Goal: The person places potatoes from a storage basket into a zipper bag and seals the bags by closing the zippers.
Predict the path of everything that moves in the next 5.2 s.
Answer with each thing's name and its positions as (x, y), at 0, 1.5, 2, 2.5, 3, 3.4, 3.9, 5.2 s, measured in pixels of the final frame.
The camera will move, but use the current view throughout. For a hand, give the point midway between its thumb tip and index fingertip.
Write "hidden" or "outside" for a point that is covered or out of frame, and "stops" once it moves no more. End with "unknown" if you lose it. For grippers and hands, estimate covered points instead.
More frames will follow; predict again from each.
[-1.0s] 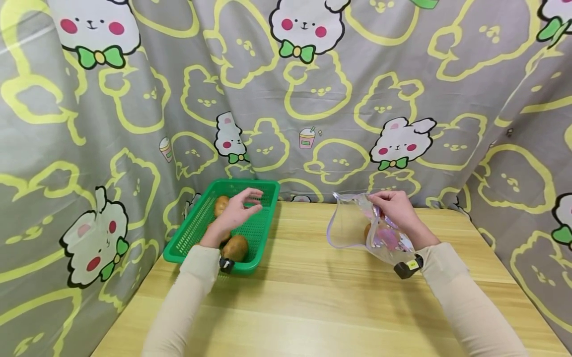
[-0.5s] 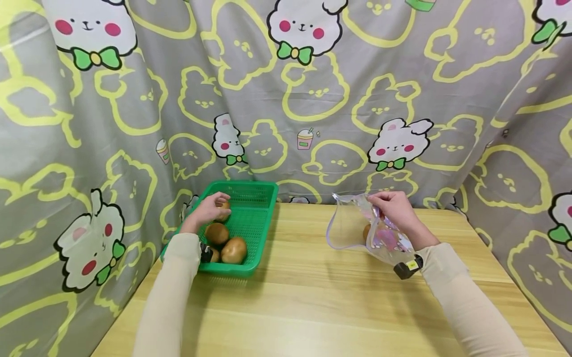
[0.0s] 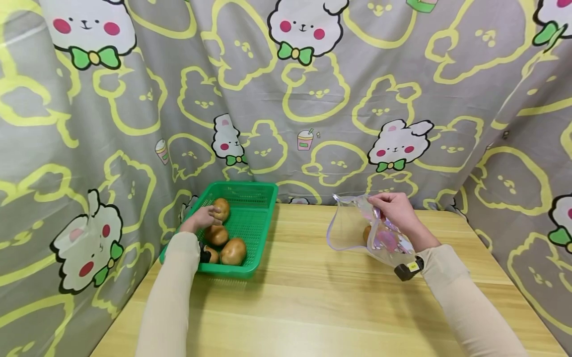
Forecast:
round brown potato: (217, 235) (220, 234) (222, 233) (224, 232) (229, 224) (235, 212) (256, 203) (329, 222)
left hand: (220, 218) (223, 228) (221, 230) (226, 227) (230, 220) (237, 207) (257, 196) (331, 213)

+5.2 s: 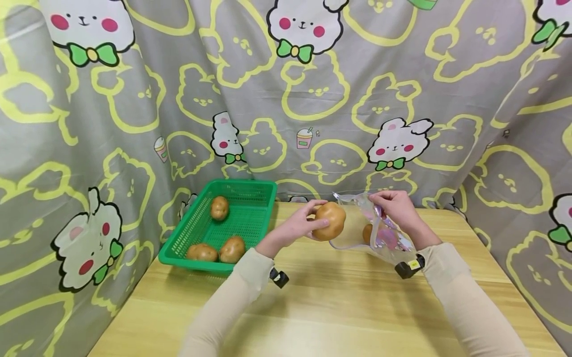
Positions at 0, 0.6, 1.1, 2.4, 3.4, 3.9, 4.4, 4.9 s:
round brown potato: (328, 221) (346, 227) (353, 229) hidden hidden hidden hidden hidden
left hand: (331, 213) (346, 222) (350, 225) (346, 224) (257, 232) (242, 239) (237, 243) (235, 243)

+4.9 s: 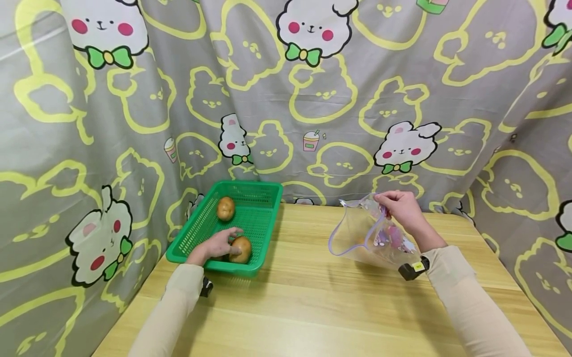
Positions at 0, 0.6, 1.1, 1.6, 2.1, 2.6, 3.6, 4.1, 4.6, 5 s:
large brown potato: (240, 251) (241, 249) (240, 247) (238, 234) (245, 215) (274, 213) (319, 214) (338, 218) (351, 222) (357, 221)
left hand: (242, 243) (242, 244) (241, 246) (240, 228) (244, 207) (274, 207) (321, 209) (337, 212) (352, 217) (358, 217)

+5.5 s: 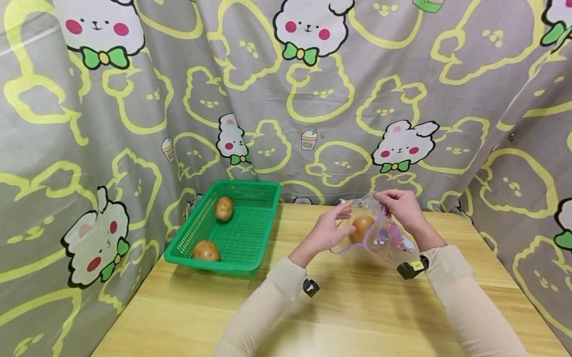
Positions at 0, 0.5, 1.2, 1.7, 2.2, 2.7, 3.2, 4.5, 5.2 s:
large brown potato: (362, 229) (356, 242) stops
oblong brown potato: (206, 252) (206, 252) (206, 252) (206, 252) (206, 252) (212, 254) (214, 253) (217, 248) (220, 246)
left hand: (356, 215) (338, 215) (256, 222) (230, 236) (217, 242) (215, 245) (216, 243) (219, 240) (223, 239)

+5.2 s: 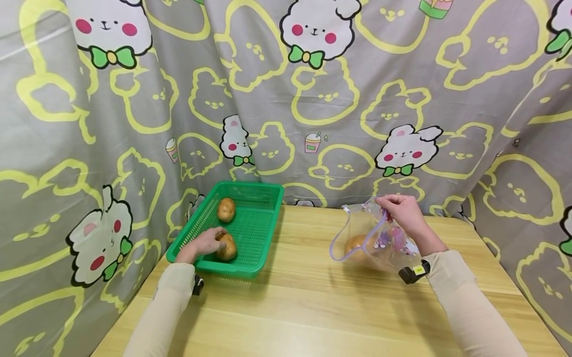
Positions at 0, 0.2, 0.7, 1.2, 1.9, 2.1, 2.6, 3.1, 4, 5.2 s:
oblong brown potato: (225, 247) (225, 246) (225, 246) (225, 245) (227, 236) (222, 225) (251, 214) (297, 221) (353, 223) (361, 220)
left hand: (225, 240) (226, 240) (227, 239) (225, 238) (228, 235) (225, 222) (251, 210) (298, 213) (353, 218) (361, 219)

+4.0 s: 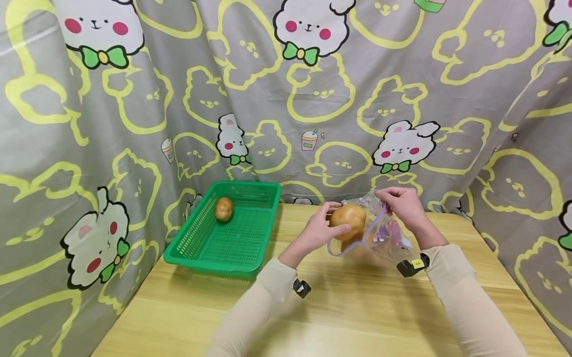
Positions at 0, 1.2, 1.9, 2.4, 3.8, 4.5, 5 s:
oblong brown potato: (348, 222) (356, 219) (368, 222) stops
left hand: (349, 216) (357, 217) (355, 216) (326, 207) (237, 197) (228, 205) (228, 210)

